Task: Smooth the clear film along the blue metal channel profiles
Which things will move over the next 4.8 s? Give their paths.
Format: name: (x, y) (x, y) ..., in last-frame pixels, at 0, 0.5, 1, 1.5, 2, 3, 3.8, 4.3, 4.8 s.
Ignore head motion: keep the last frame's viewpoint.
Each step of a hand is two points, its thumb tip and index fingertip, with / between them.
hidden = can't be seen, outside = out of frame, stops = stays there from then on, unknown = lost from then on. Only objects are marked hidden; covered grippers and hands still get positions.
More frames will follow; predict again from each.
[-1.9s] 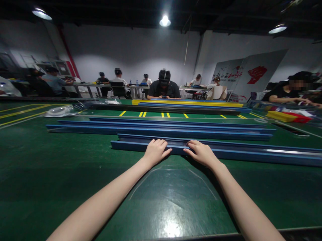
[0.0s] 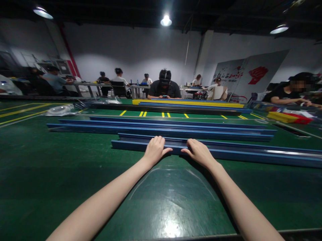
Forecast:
blue metal channel profile: (216, 151) (217, 151) (212, 151) (206, 151) (201, 150) (195, 150) stops
left hand: (172, 150)/(164, 145) (172, 149)/(164, 146) (168, 153)/(163, 147) (155, 151)/(151, 145) (146, 150)/(143, 144) (143, 150)/(142, 147) (144, 151)/(142, 147) (135, 152)/(135, 146) (135, 151)/(134, 146)
right hand: (182, 149)/(187, 149) (181, 150)/(185, 149) (177, 149)/(179, 149) (169, 150)/(173, 150) (157, 146)/(163, 148) (154, 148)/(159, 152) stops

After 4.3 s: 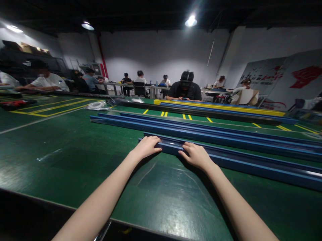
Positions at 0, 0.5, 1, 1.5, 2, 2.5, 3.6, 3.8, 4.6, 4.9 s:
blue metal channel profile: (229, 160) (228, 160) (224, 159) (225, 159) (224, 158) (224, 159) (224, 158) (224, 159) (233, 161) (237, 160)
left hand: (161, 150)/(161, 144) (161, 149)/(160, 144) (161, 149)/(159, 143) (161, 149)/(157, 144) (160, 149)/(153, 143) (161, 149)/(153, 143) (161, 149)/(155, 143) (161, 149)/(156, 143) (177, 143)/(177, 140) (183, 141)/(181, 142)
right hand: (180, 151)/(183, 153) (179, 151)/(183, 153) (180, 151)/(183, 153) (180, 151)/(184, 153) (180, 151)/(183, 153) (180, 151)/(183, 152) (179, 152)/(181, 150) (179, 153)/(181, 151) (194, 143)/(195, 146) (195, 142)/(196, 147)

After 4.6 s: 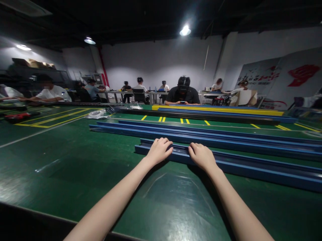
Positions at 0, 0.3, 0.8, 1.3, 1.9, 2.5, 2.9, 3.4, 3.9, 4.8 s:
blue metal channel profile: (228, 164) (232, 164) (232, 163) (220, 159) (217, 158) (209, 150) (210, 147) (209, 145) (208, 144) (202, 148)
left hand: (173, 148)/(173, 145) (178, 146)/(177, 147) (172, 144)/(170, 146) (156, 139)/(154, 142) (180, 144)/(175, 145) (169, 137)/(168, 137) (166, 134)/(165, 135) (164, 132)/(163, 133) (163, 130)/(161, 132) (177, 125)/(175, 129)
right hand: (190, 147)/(191, 151) (191, 147)/(192, 151) (196, 146)/(198, 151) (208, 145)/(210, 150) (201, 144)/(203, 147) (189, 138)/(191, 137) (188, 136)/(190, 137) (188, 134)/(189, 135) (186, 133)/(186, 135) (200, 127)/(202, 132)

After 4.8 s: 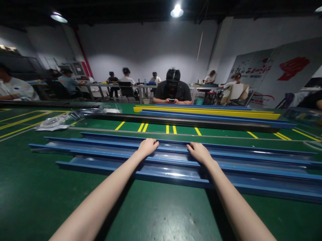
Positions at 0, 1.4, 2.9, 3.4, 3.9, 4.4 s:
blue metal channel profile: (191, 149) (177, 165) (184, 212) (176, 203) (155, 200) (139, 195)
left hand: (158, 142)/(155, 147) (146, 148)/(145, 153) (163, 194)/(163, 185) (187, 201)/(181, 196) (153, 189)/(152, 191) (136, 185)/(135, 185)
right hand: (188, 145)/(190, 151) (203, 153)/(207, 164) (207, 205)/(209, 211) (221, 205)/(220, 210) (212, 205)/(213, 205) (217, 203)/(219, 206)

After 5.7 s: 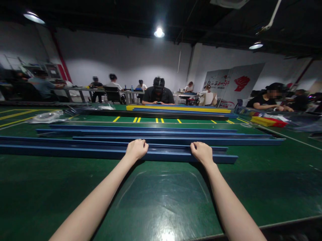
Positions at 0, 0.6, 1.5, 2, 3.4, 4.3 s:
blue metal channel profile: (128, 151) (121, 152) (116, 150) (118, 151) (117, 152) (127, 152)
left hand: (146, 143)/(144, 147) (167, 147)/(164, 149) (161, 144)/(158, 147) stops
right hand: (192, 143)/(192, 149) (180, 144)/(181, 151) (190, 142)/(192, 148) (191, 143)/(192, 148) (189, 145)/(190, 148) (189, 147)/(191, 149)

